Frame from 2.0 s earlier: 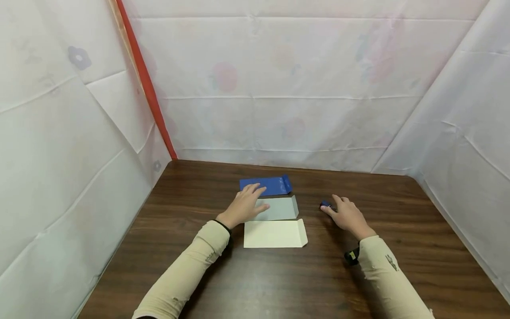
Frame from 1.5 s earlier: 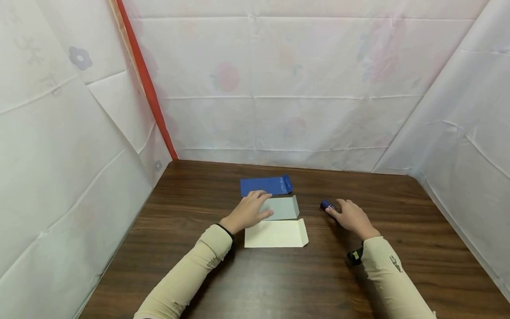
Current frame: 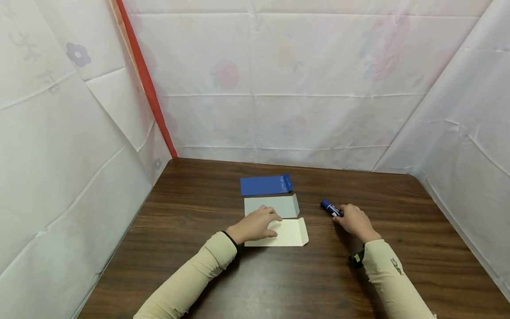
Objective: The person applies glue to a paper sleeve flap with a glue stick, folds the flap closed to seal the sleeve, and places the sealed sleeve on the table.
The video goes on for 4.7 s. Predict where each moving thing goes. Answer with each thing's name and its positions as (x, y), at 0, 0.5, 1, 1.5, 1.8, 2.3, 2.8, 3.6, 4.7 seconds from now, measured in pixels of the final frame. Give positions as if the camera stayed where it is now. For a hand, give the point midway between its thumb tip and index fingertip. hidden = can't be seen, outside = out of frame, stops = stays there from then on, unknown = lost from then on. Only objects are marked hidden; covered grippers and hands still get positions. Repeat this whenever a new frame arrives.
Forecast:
blue and white glue stick: (334, 210) (333, 210) (333, 210) (333, 211) (331, 210) (328, 205) (326, 203) (320, 203) (309, 207)
blue glue stick cap: (325, 204) (325, 204) (325, 205) (324, 204) (322, 205) (318, 199) (316, 196) (308, 195) (296, 201)
left hand: (273, 229) (270, 235) (269, 238) (269, 238) (269, 239) (269, 239) (269, 238) (269, 237) (274, 213)
right hand: (331, 215) (330, 216) (330, 216) (329, 215) (329, 214) (322, 209) (320, 206) (313, 207) (302, 213)

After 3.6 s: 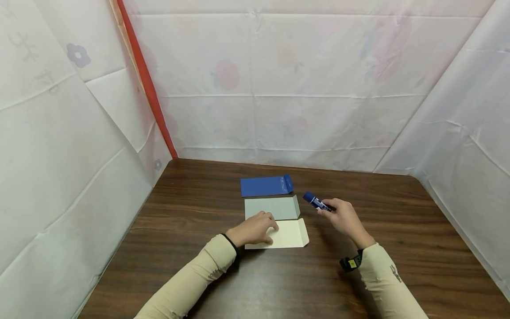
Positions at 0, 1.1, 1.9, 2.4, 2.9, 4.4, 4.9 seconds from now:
blue and white glue stick: (320, 205) (309, 209) (303, 215) stops
blue glue stick cap: (308, 197) (296, 203) (290, 211) (288, 211) stops
left hand: (269, 239) (275, 214) (280, 209) (282, 211) stops
right hand: (313, 208) (302, 214) (296, 220) (294, 221) stops

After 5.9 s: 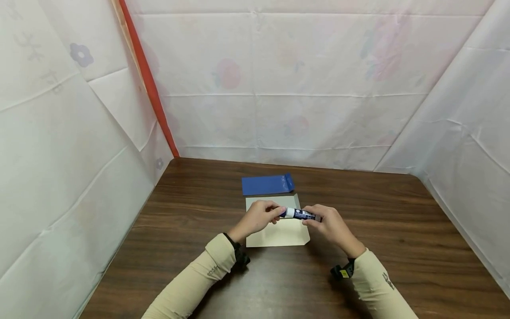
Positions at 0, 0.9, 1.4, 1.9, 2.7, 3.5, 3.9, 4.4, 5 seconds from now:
blue and white glue stick: (302, 214) (308, 211) (309, 210) (311, 210) (316, 206) (320, 206) (322, 204) (327, 205) (328, 202)
blue glue stick cap: (282, 214) (281, 209) (281, 208) (280, 207) (280, 204) (288, 207) (293, 206) (303, 205) (308, 209)
left hand: (278, 213) (279, 211) (277, 211) (277, 210) (276, 205) (284, 207) (289, 206) (298, 205) (304, 210)
right hand: (295, 219) (299, 215) (301, 214) (304, 214) (309, 210) (314, 210) (316, 208) (321, 208) (322, 206)

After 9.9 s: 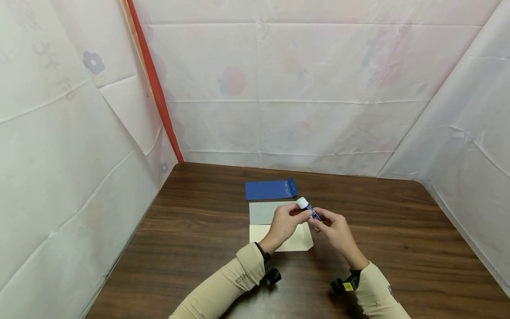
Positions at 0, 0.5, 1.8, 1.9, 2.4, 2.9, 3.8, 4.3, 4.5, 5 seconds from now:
left hand: (305, 211) (302, 209) (298, 208) stops
right hand: (304, 216) (303, 216) (305, 226) (305, 226) (305, 225) (307, 226) (304, 224) (304, 220) (301, 222) (303, 227)

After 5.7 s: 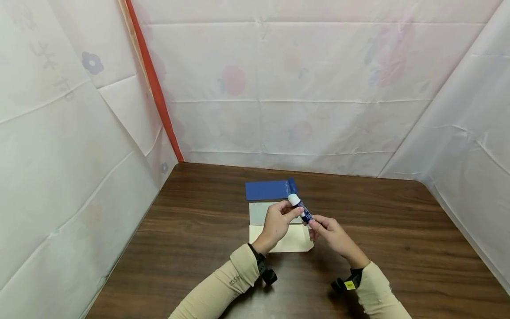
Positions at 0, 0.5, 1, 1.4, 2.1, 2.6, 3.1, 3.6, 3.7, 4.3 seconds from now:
blue and white glue stick: (302, 210) (301, 213) (301, 214) (300, 213) (302, 209) (303, 209) (304, 207) (309, 206) (309, 205) (314, 208)
left hand: (296, 209) (296, 209) (297, 211) (296, 210) (296, 208) (296, 208) (296, 208) (291, 209) (290, 209) (285, 209)
right hand: (302, 225) (301, 224) (298, 218) (298, 217) (300, 214) (300, 214) (302, 213) (307, 211) stops

